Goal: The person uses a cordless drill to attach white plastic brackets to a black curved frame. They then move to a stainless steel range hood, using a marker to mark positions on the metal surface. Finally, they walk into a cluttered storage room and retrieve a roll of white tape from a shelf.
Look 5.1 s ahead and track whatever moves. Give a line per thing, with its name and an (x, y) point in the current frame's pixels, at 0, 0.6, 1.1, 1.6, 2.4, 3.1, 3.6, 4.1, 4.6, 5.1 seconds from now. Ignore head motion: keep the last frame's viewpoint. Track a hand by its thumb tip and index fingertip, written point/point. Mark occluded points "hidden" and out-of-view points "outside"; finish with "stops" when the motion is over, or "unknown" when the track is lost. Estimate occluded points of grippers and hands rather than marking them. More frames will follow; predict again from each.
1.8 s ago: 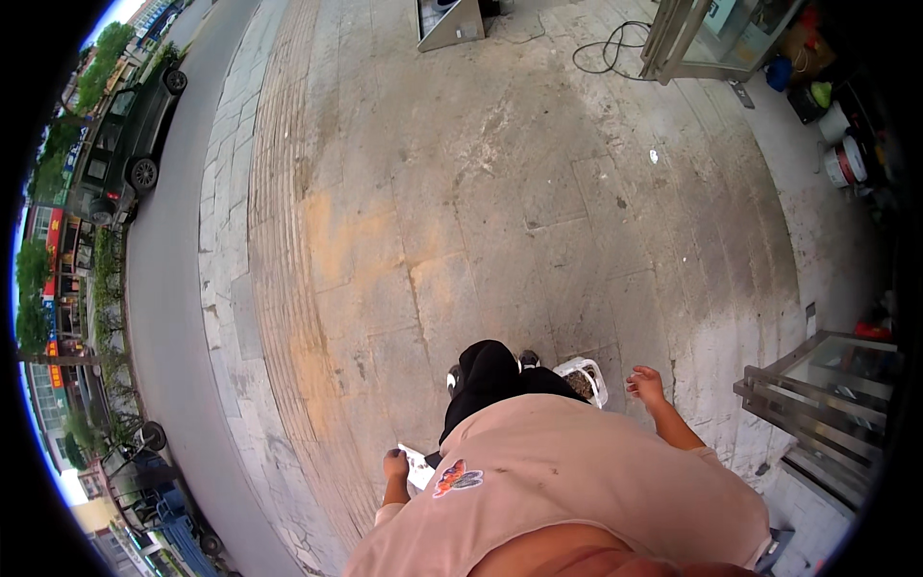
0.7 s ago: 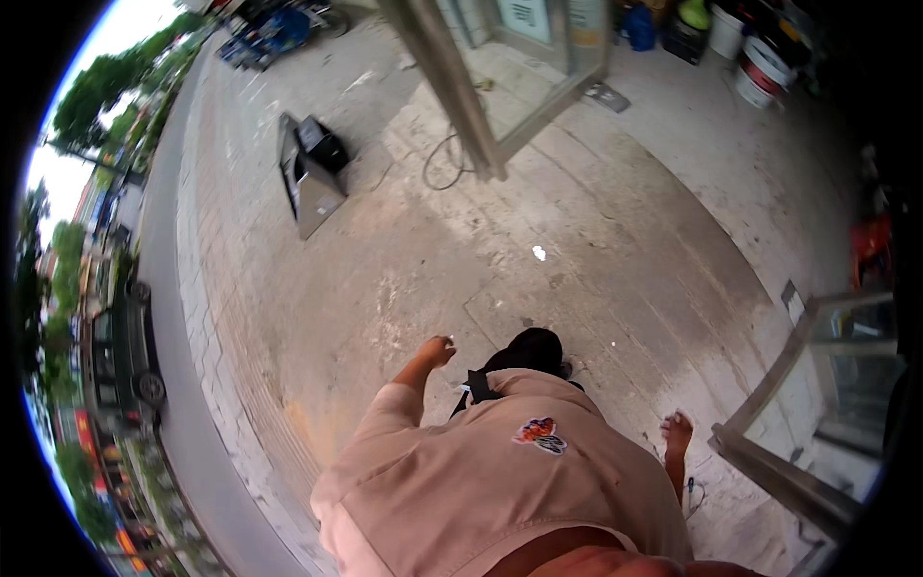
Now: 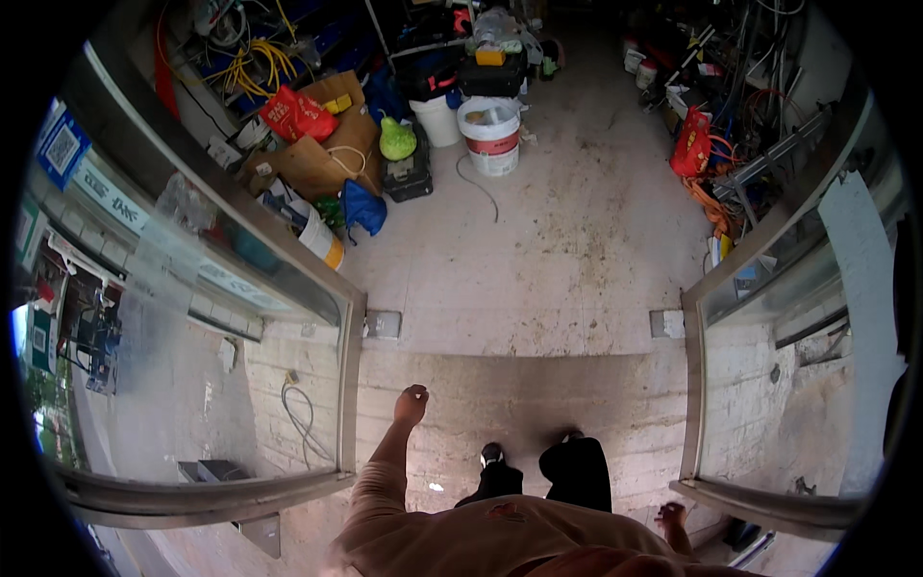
left hand: (425, 396)/(423, 393) (473, 335)/(472, 337) (494, 193)/(491, 202) (579, 85)/(573, 89) (550, 53)/(548, 59) (594, 36)/(592, 37) (627, 21)/(625, 23) outside outside outside
right hand: (658, 505)/(660, 500) (709, 227)/(706, 221) (724, 236)/(726, 239) (722, 174)/(721, 175) (687, 77)/(686, 81) (706, 60)/(705, 61) (695, 30)/(696, 33) (698, 29)/(700, 32) (707, 34)/(710, 37) (706, 13)/(709, 14)

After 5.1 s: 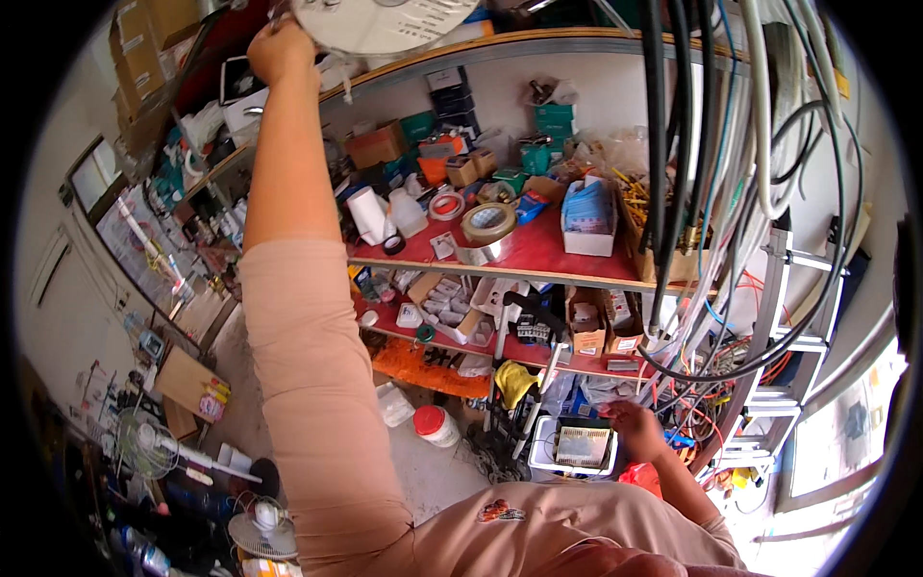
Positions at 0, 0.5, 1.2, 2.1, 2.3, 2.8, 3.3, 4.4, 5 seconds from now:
white tape roll: (384, 14) (433, 358) (466, 432) (498, 423) (484, 427) (507, 449) hidden (494, 429) (496, 421)
stack of white tape rolls: (387, 25) (436, 369) (469, 442) (501, 433) (487, 437) (510, 457) hidden hidden hidden
clear plastic bag with red print: (381, 23) (431, 355) (460, 429) (495, 420) (484, 423) (504, 445) hidden (493, 424) (496, 419)
left hand: (286, 17)/(292, 18) (366, 363)/(373, 357) (400, 397)/(397, 387) (451, 401)/(450, 392) (454, 401)/(453, 391) (486, 408)/(479, 405) (466, 380)/(470, 388) (490, 416)/(484, 396) (489, 430)/(479, 408)
right hand: (611, 425)/(610, 409) (499, 362)/(500, 320) (495, 390)/(497, 390) (540, 391)/(542, 393) (523, 402)/(519, 382) (496, 410)/(492, 403) (495, 407)/(492, 404) (501, 378)/(501, 373) (489, 393)/(489, 390)

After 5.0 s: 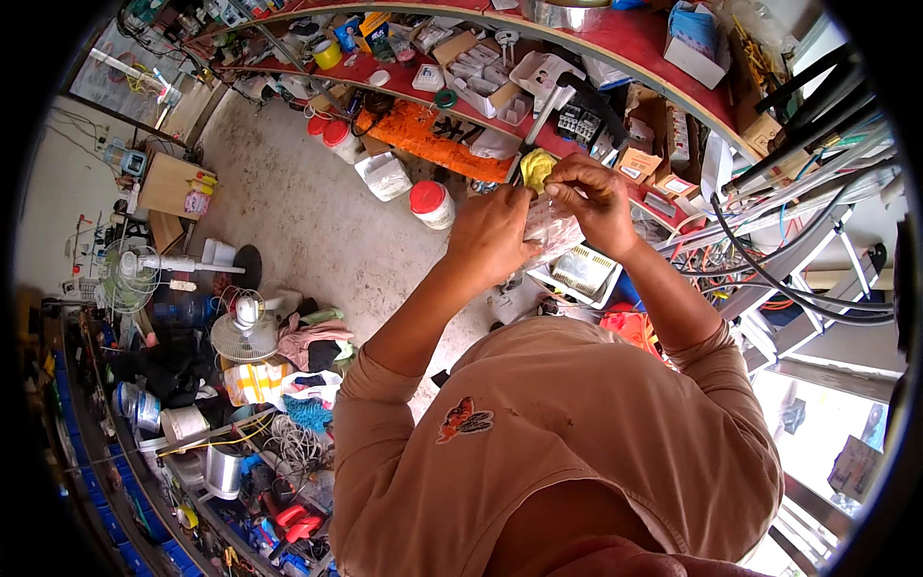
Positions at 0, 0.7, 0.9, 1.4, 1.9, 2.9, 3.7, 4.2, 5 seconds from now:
white tape roll: (551, 231) (527, 216) (526, 211) (524, 216) (410, 159) (433, 187) (466, 194) (472, 180) (481, 174)
stack of white tape rolls: hidden hidden hidden hidden (420, 155) (449, 189) (501, 203) (509, 188) (517, 206)
clear plastic bag with red print: (551, 228) (518, 197) (517, 194) (517, 201) (573, 165) (558, 258) (550, 283) (565, 287) (576, 293)
left hand: (530, 237)/(526, 205) (522, 237)/(541, 220) (522, 245)/(541, 224) (508, 240)/(524, 215) (358, 208)/(343, 177) (366, 185)/(373, 161) (499, 256)/(474, 190) (495, 241)/(480, 187) (480, 213)/(478, 188)
right hand: (549, 189)/(550, 184) (562, 217)/(562, 211) (575, 183)/(580, 181) (569, 214)/(561, 181) (652, 203)/(647, 192) (544, 202)/(527, 167) (516, 205)/(519, 201) (517, 219)/(518, 203) (534, 206)/(539, 191)

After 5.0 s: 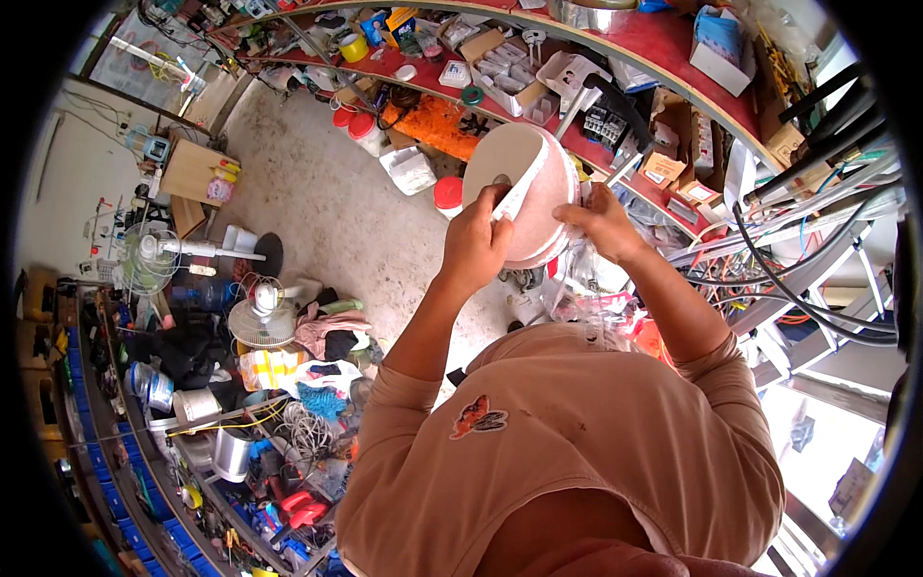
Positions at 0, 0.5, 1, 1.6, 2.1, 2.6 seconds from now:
white tape roll: (505, 173) (405, 174) (354, 188) (374, 210) (375, 213) (593, 278)
stack of white tape rolls: (539, 206) (548, 188) hidden hidden hidden hidden
clear plastic bag with red print: (594, 296) (605, 277) (723, 24) outside (786, 14) (765, 305)
left hand: (502, 212)/(502, 187) (361, 201)/(374, 180) (317, 228)/(324, 200) (333, 247)/(339, 220) (327, 252)/(335, 229) (549, 255)/(564, 232)
right hand: (556, 207)/(561, 192) (602, 200)/(605, 183) unknown

